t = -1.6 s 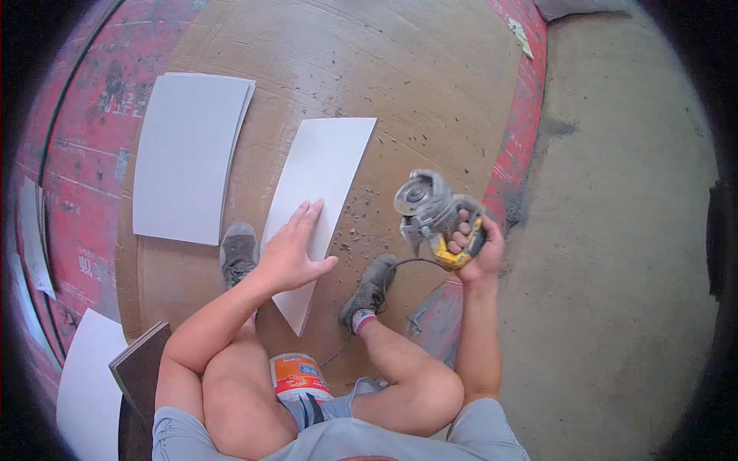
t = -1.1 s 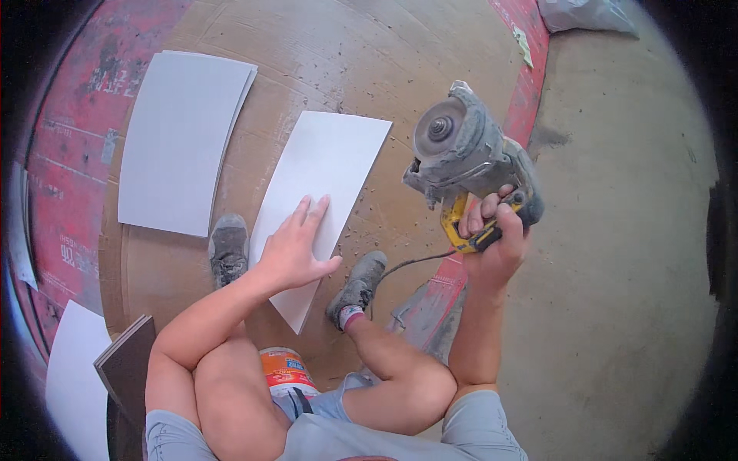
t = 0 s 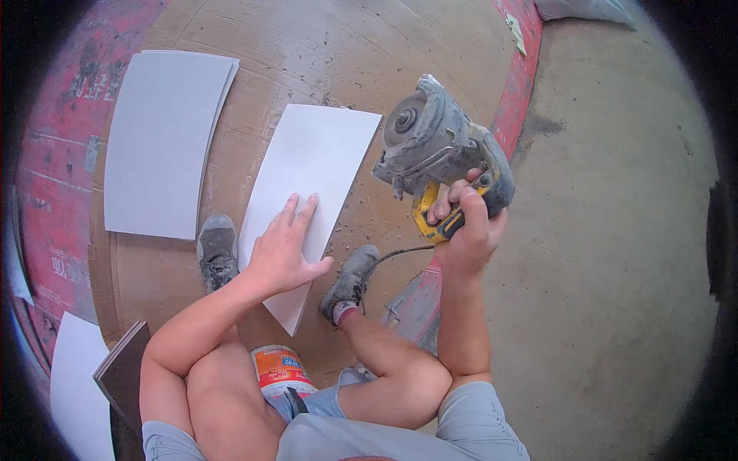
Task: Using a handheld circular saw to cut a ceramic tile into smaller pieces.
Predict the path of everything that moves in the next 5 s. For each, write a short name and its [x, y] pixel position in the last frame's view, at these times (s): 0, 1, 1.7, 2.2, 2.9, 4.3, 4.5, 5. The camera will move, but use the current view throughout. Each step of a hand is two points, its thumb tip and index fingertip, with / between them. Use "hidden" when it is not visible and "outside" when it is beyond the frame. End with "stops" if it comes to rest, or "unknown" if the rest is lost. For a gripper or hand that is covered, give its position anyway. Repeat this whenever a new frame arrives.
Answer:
yellow and grey handheld circular saw: [443, 159] [440, 158] [428, 151] [409, 148] [399, 154] [378, 154] [370, 154] [361, 164]
white ceramic tile: hidden hidden [296, 196] [287, 196] [283, 201] [273, 203] [269, 203] [261, 208]
right hand: [468, 189]/[470, 172] [465, 185]/[468, 169] [453, 178]/[456, 163] [433, 173]/[441, 160] [423, 177]/[431, 163] [401, 182]/[413, 162] [391, 182]/[404, 161] [384, 193]/[395, 172]

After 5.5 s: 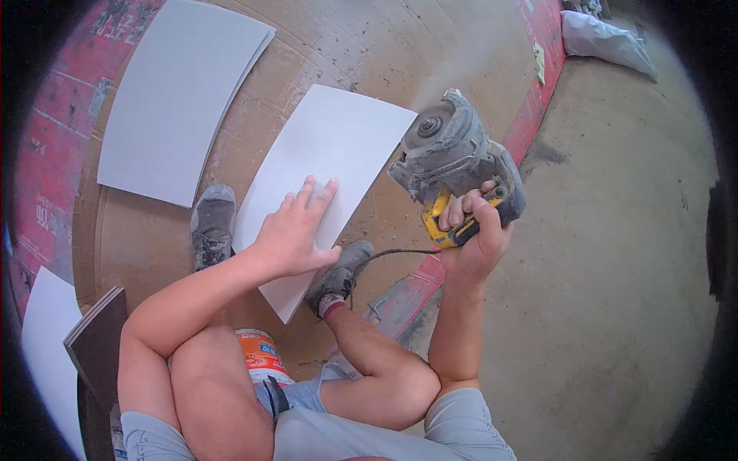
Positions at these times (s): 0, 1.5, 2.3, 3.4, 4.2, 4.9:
yellow and grey handheld circular saw: [457, 167] [442, 177] [429, 184] [414, 196] [400, 204] [383, 216]
white ceramic tile: [317, 183] [315, 186] [308, 189] hidden [298, 198] [286, 200]
right hand: [480, 200]/[488, 181] [467, 211]/[473, 191] [455, 217]/[461, 196] [442, 229]/[447, 208] [429, 239]/[434, 216] [412, 254]/[420, 229]

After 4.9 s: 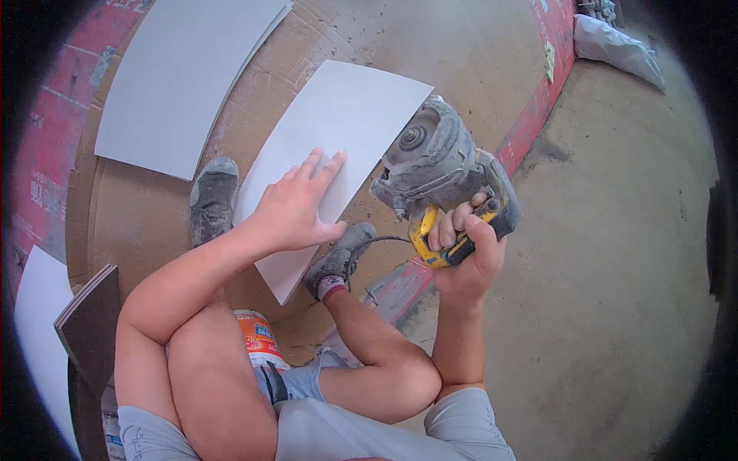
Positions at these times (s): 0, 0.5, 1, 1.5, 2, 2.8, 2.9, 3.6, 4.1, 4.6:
yellow and grey handheld circular saw: [443, 179] [430, 187] [414, 201] [427, 191] [414, 204] [401, 216] [396, 219] [514, 330] [507, 304] [531, 219]
white ceramic tile: [323, 159] [321, 159] [319, 159] [317, 159] [310, 166] [308, 168] [304, 169] [354, 138] [425, 95] [348, 87]
right hand: [474, 220]/[479, 196] [460, 229]/[465, 204] [445, 244]/[450, 218] [458, 235]/[463, 209] [443, 249]/[451, 221] [428, 264]/[437, 235] [423, 269]/[433, 239] [551, 352]/[544, 329] [546, 329]/[535, 303] [570, 262]/[563, 231]

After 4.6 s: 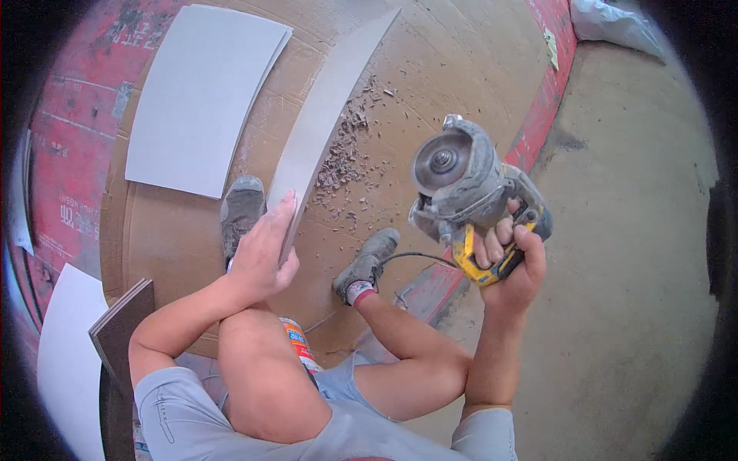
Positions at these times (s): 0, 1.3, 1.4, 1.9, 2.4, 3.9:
yellow and grey handheld circular saw: [475, 198] [428, 131] [425, 132] [397, 142] [372, 179] [361, 200]
white ceramic tile: [317, 121] [345, 129] [343, 131] [324, 140] [311, 164] [306, 173]
left hand: [286, 253]/[289, 200] [319, 234]/[343, 184] [317, 235]/[341, 185] [300, 242]/[323, 194] [291, 261]/[309, 217] [289, 262]/[307, 225]
right hand: [520, 232]/[512, 205] [452, 148]/[453, 135] [449, 150]/[450, 137] [422, 162]/[427, 147] [396, 201]/[401, 183] [384, 225]/[387, 205]

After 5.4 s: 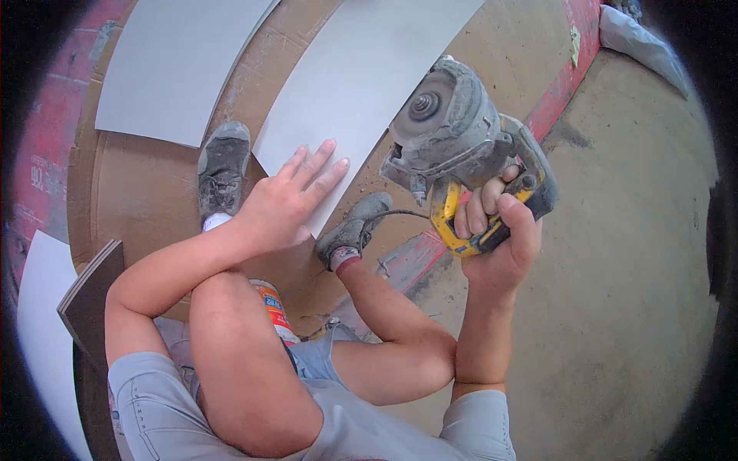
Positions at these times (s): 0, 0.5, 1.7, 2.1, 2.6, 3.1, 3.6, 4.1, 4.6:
yellow and grey handheld circular saw: [468, 151] [475, 149] [432, 144] [439, 142] [436, 127] [378, 142] [474, 141] [462, 116] [459, 98]
white ceramic tile: [352, 84] [359, 79] [333, 80] [339, 79] [336, 64] [308, 78] [353, 63] [351, 48] [357, 35]
left hand: [302, 217]/[345, 163] [308, 210]/[355, 156] [287, 204]/[329, 143] [293, 204]/[335, 141] [280, 197]/[328, 128] [266, 206]/[302, 140] [308, 215]/[356, 136] [308, 191]/[357, 112] [301, 171]/[355, 93]
right hand: [508, 202]/[511, 171] [516, 197]/[516, 166] [485, 193]/[484, 159] [488, 192]/[490, 157] [489, 187]/[494, 147] [427, 198]/[432, 164] [533, 204]/[527, 168] [530, 173]/[519, 140] [526, 150]/[513, 121]

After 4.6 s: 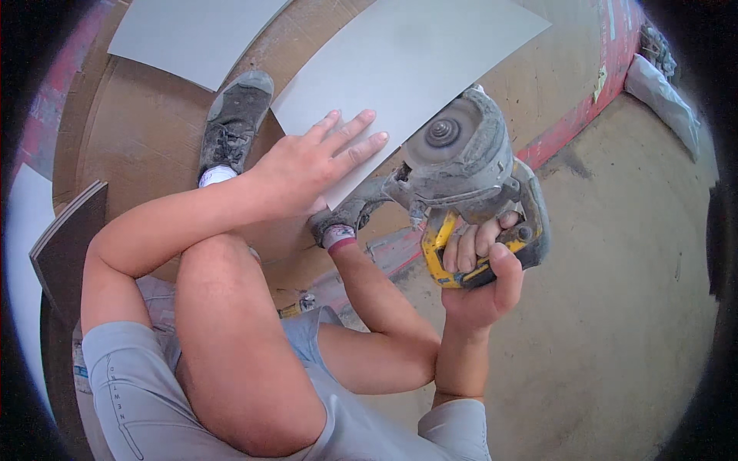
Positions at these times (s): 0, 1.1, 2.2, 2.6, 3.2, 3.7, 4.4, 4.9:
yellow and grey handheld circular saw: [466, 184] [465, 202] [459, 197] [464, 191] [463, 182] [492, 170] [280, 271] [432, 193]
white ceramic tile: [397, 74] [403, 78] [407, 69] [414, 65] [415, 57] [346, 100] [274, 159] [399, 55]
left hand: [316, 189]/[379, 136] [333, 194]/[393, 145] [332, 178]/[392, 129] [342, 170]/[399, 123] [341, 164]/[402, 114] unknown
right hand: [502, 250]/[505, 217] [495, 267]/[505, 232] [491, 263]/[497, 231] [495, 257]/[501, 225] [499, 252]/[505, 218] [528, 244]/[530, 208] [295, 321]/[307, 295] [462, 270]/[472, 232]

